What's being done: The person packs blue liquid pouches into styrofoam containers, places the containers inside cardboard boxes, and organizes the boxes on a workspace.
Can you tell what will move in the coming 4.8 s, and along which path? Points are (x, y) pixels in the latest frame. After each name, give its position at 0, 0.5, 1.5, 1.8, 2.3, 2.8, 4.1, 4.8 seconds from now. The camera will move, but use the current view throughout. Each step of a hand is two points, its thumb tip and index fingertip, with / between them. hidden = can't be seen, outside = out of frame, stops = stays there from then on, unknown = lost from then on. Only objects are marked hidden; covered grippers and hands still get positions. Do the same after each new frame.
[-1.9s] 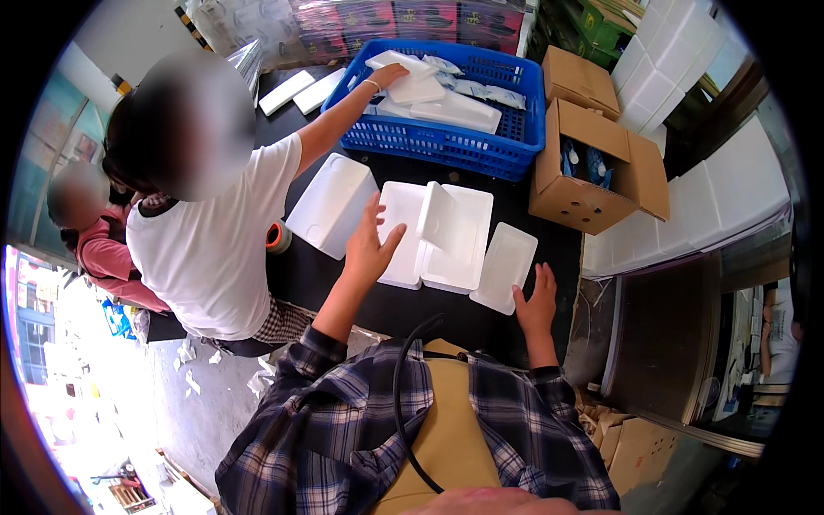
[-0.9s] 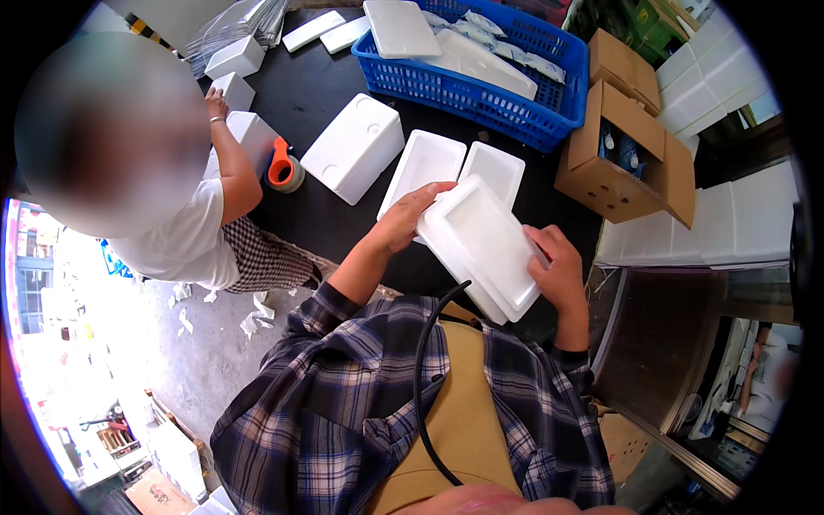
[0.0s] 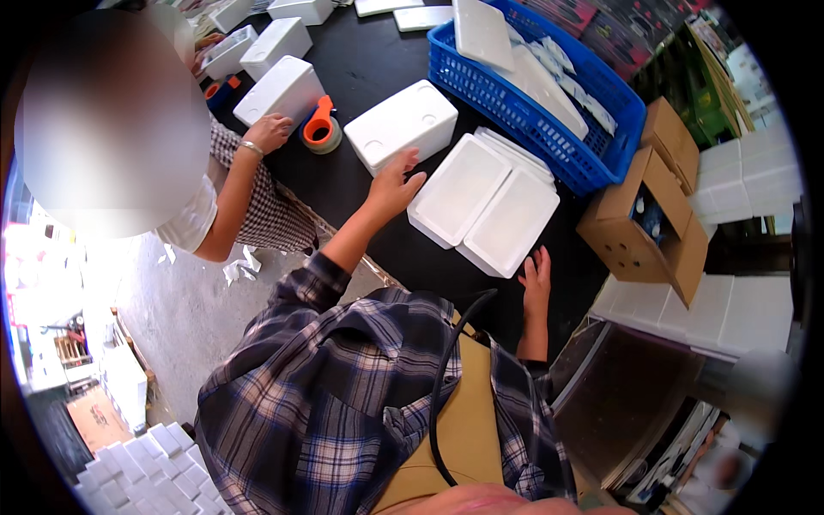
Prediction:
blue spouted pouch: hidden hidden (627, 229) (652, 240) (637, 328) (601, 276) (520, 276) (526, 289)
blue spouted pouch: hidden hidden (640, 244) (679, 229) (669, 292) (574, 350) (567, 309) (538, 313)
left hand: (423, 174)/(422, 151) (399, 197)/(403, 175) (651, 243)/(655, 225) (666, 234)/(667, 232) (657, 301)/(664, 297) (586, 237)/(587, 238) (513, 305)/(530, 264) (526, 303)/(521, 267)
right hand: (528, 260)/(539, 248) (569, 267)/(574, 258) (642, 271)/(654, 266) (660, 287)/(667, 280) (644, 297)/(653, 265) (586, 348)/(572, 327) (553, 324)/(571, 317) (537, 312)/(542, 303)

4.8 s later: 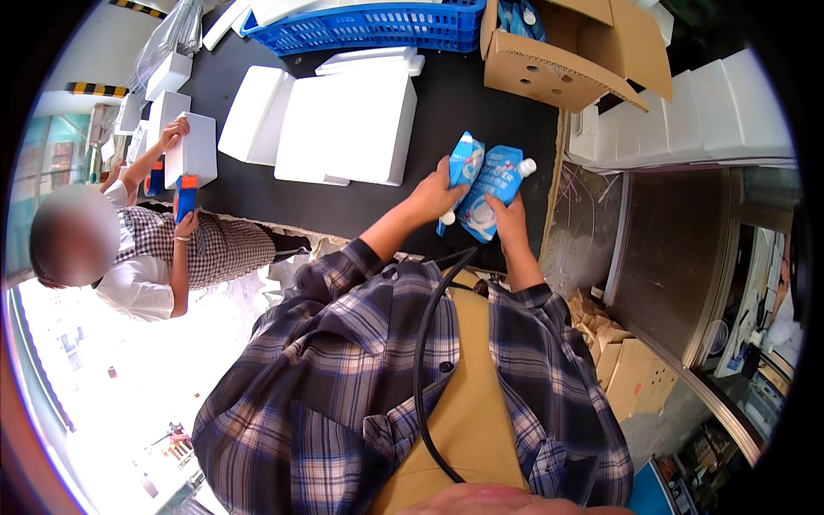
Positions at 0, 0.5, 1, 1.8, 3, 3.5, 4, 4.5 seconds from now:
blue spouted pouch: (461, 174) (499, 145) (301, 120) (327, 123) (318, 153) stops
blue spouted pouch: (493, 192) (529, 153) (340, 116) (337, 141) (325, 171) (338, 142) (337, 138) (326, 151)
left hand: (466, 189)/(445, 155) (479, 185)/(463, 129) (278, 121)/(271, 91) (309, 131)/(293, 102) outside outside outside (454, 0)/outside
right hand: (488, 192)/(495, 179) (510, 174)/(512, 157) (331, 99)/(334, 101) (329, 126)/(349, 116) (319, 189)/(320, 188) (327, 177)/(335, 174) (325, 170)/(329, 153) (322, 179)/(320, 175)

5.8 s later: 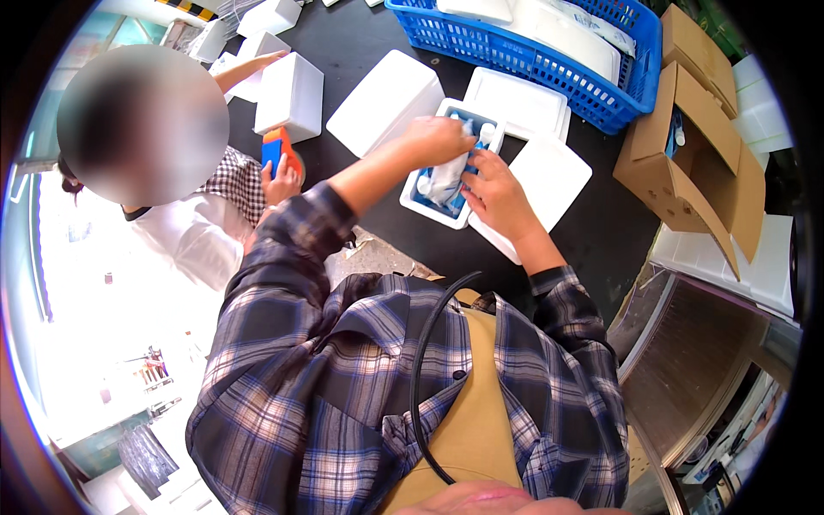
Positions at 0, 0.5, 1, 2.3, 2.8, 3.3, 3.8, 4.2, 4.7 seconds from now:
white foam lid: (516, 100) (516, 100) (526, 104) (454, 186) (462, 164) (471, 166) (470, 153) (459, 143) (374, 95)
white foam container: (451, 165) (451, 165) (451, 165) (451, 165) (451, 165) (451, 165) (468, 158) (457, 149) (383, 106)
blue spouted pouch: (471, 165) (452, 200) (452, 200) hidden hidden hidden hidden hidden hidden
left hand: (476, 143)/(454, 139) (492, 151)/(492, 114) (512, 112)/(514, 83) (444, 174)/(442, 138) (448, 157)/(454, 124) (455, 163)/(455, 129) (484, 213)/(478, 157) (435, 214)/(458, 157) (378, 157)/(387, 104)
right hand: (468, 192)/(465, 178) (563, 235)/(567, 222) (559, 279)/(579, 263) (449, 157)/(466, 120) (471, 111)/(481, 98) (475, 115)/(485, 108) (484, 107)/(501, 100) (465, 138)/(477, 125) (448, 158)/(447, 135)

